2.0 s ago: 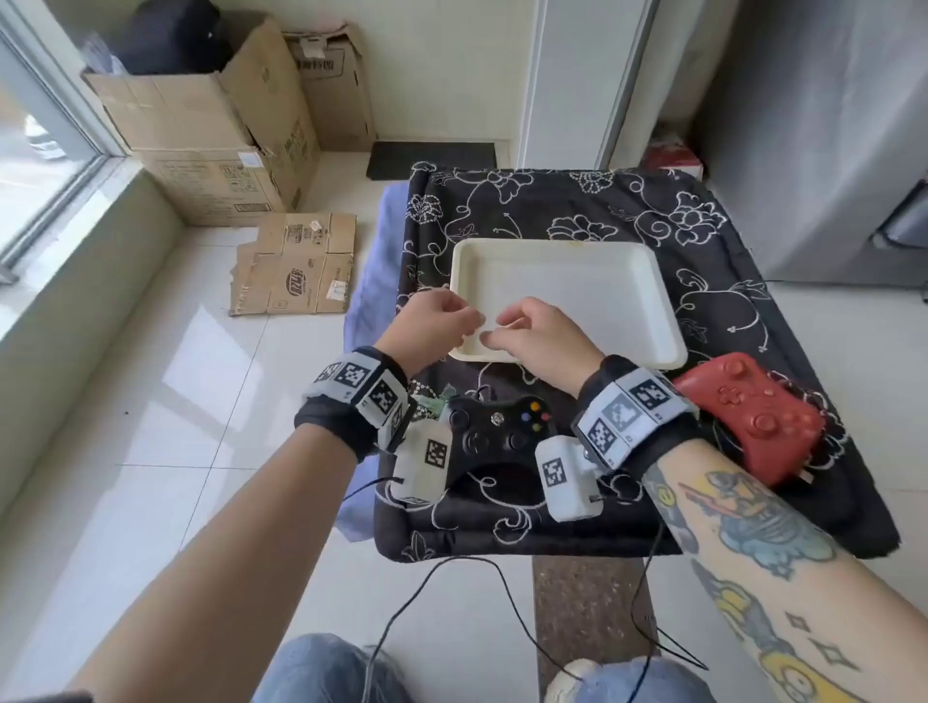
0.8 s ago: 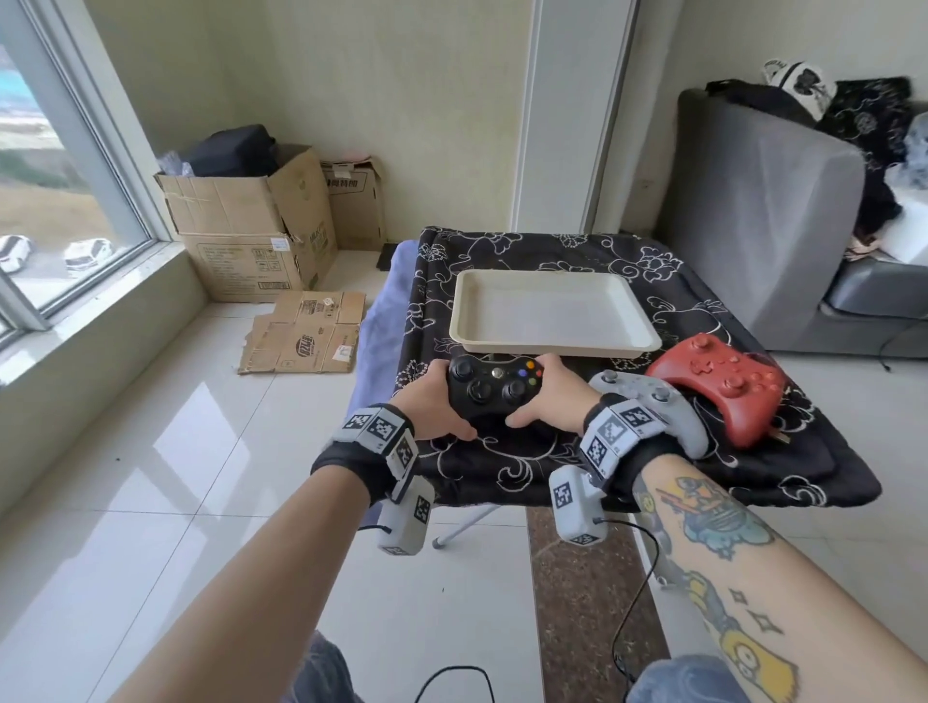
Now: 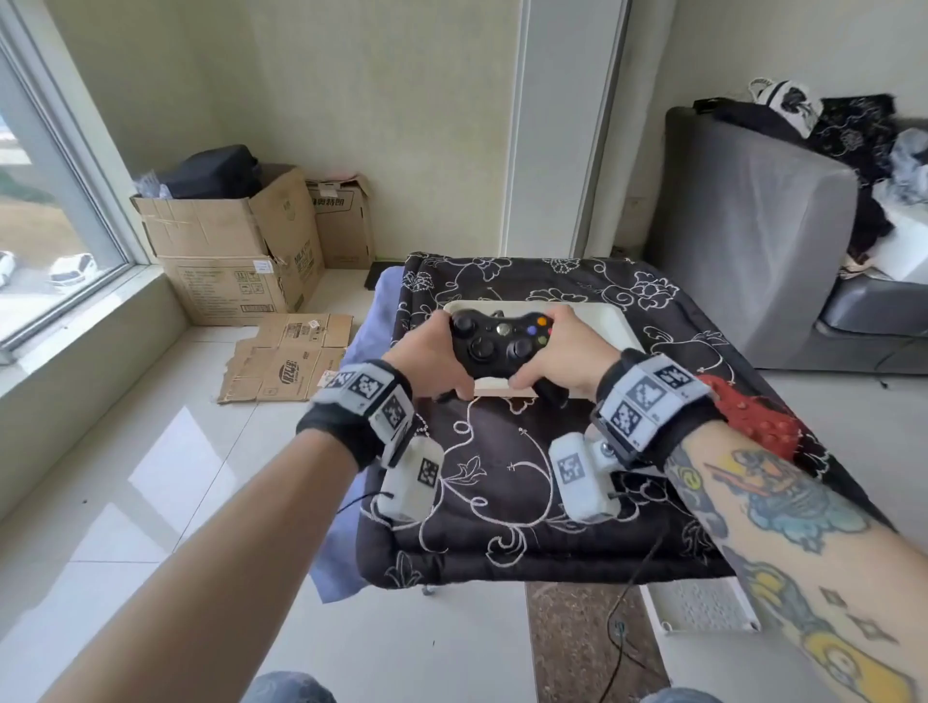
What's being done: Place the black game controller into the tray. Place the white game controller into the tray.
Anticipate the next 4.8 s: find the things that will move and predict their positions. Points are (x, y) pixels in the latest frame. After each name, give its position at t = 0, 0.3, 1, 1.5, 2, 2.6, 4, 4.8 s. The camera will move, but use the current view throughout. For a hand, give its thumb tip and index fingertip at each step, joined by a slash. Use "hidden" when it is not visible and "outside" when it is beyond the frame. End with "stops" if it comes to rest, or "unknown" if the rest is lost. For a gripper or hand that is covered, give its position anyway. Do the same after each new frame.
black game controller: (500, 342) (505, 296) (499, 305) (499, 311) (502, 310) (503, 306) (504, 293) (504, 293)
left hand: (471, 395)/(457, 341) (483, 341)/(466, 297) (486, 339)/(455, 289) (481, 347)/(457, 305) (476, 340)/(458, 311) (478, 333)/(458, 301) (546, 376)/(527, 352) (611, 487)/(575, 464)
right hand: (506, 388)/(537, 325) (512, 334)/(542, 285) (505, 331)/(530, 289) (513, 335)/(543, 300) (512, 338)/(535, 327) (516, 329)/(541, 310) (579, 384)/(615, 357) (669, 493)/(684, 454)

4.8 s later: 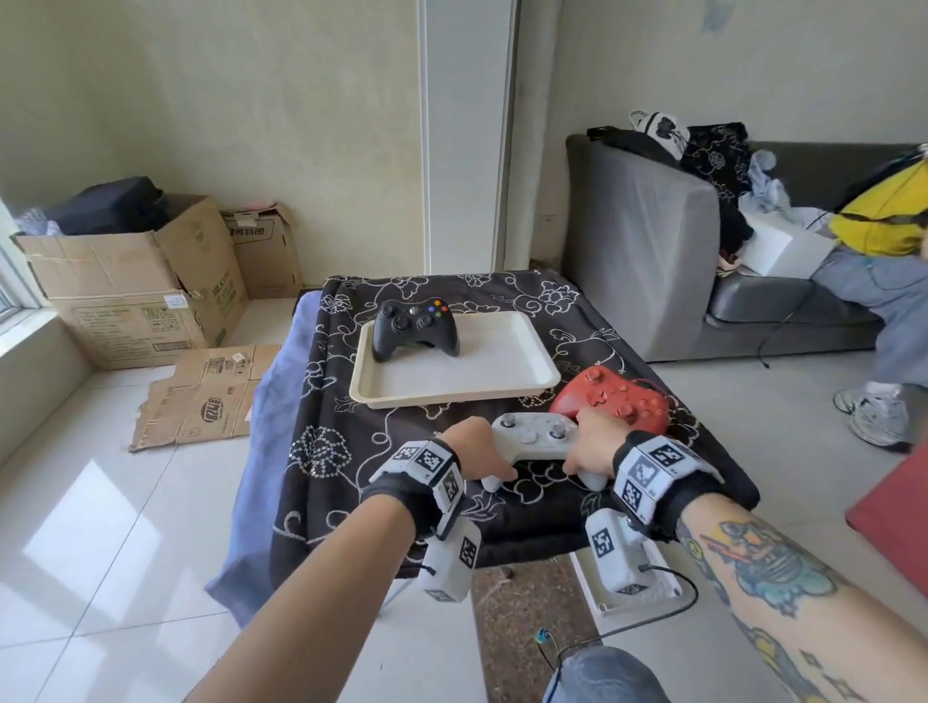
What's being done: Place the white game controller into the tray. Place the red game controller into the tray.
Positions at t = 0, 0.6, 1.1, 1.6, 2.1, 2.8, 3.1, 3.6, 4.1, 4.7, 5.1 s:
white game controller: (534, 438) (444, 334) (420, 329) (414, 335) (415, 335) (416, 334) (417, 333) (408, 328) stops
left hand: (515, 474)/(486, 458) (421, 377)/(399, 360) (399, 367)/(377, 343) (393, 375)/(367, 339) (397, 373)/(369, 338) (392, 369)/(372, 339) (393, 369)/(370, 335) (422, 358)/(381, 314) (551, 394)/(527, 368) (587, 430)/(560, 424) (596, 440)/(565, 407)
right hand: (567, 473)/(580, 437) (463, 367)/(488, 323) (435, 360)/(459, 326) (428, 363)/(459, 320) (429, 360)/(455, 322) (435, 360)/(457, 328) (439, 365)/(462, 334) (463, 370)/(495, 330) (577, 427)/(629, 363) (606, 448)/(658, 388) (629, 456)/(659, 393)

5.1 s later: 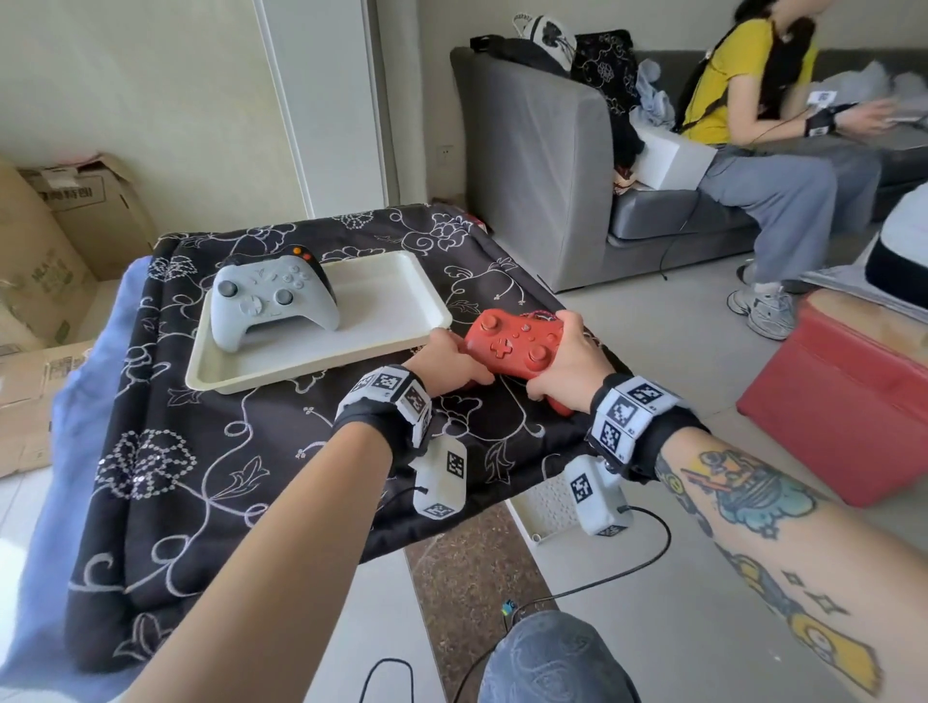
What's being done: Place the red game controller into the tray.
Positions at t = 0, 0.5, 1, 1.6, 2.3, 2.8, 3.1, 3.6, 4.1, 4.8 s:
red game controller: (515, 344) (506, 352) (386, 296) (233, 298) (227, 309) (226, 309) (224, 306) (240, 313) (257, 320) (262, 322)
left hand: (495, 384)/(460, 351) (495, 407)/(474, 374) (379, 363)/(368, 331) (250, 359)/(234, 350) (238, 365)/(202, 326) (237, 369)/(205, 328) (239, 366)/(203, 331) (247, 372)/(207, 329) (253, 369)/(215, 325) (258, 375)/(232, 352)
right hand: (532, 395)/(558, 320) (527, 397)/(540, 322) (414, 351)/(426, 258) (285, 329)/(282, 255) (268, 338)/(264, 266) (262, 340)/(262, 259) (246, 347)/(256, 257) (247, 356)/(277, 262) (272, 362)/(317, 300) (271, 363)/(320, 329)

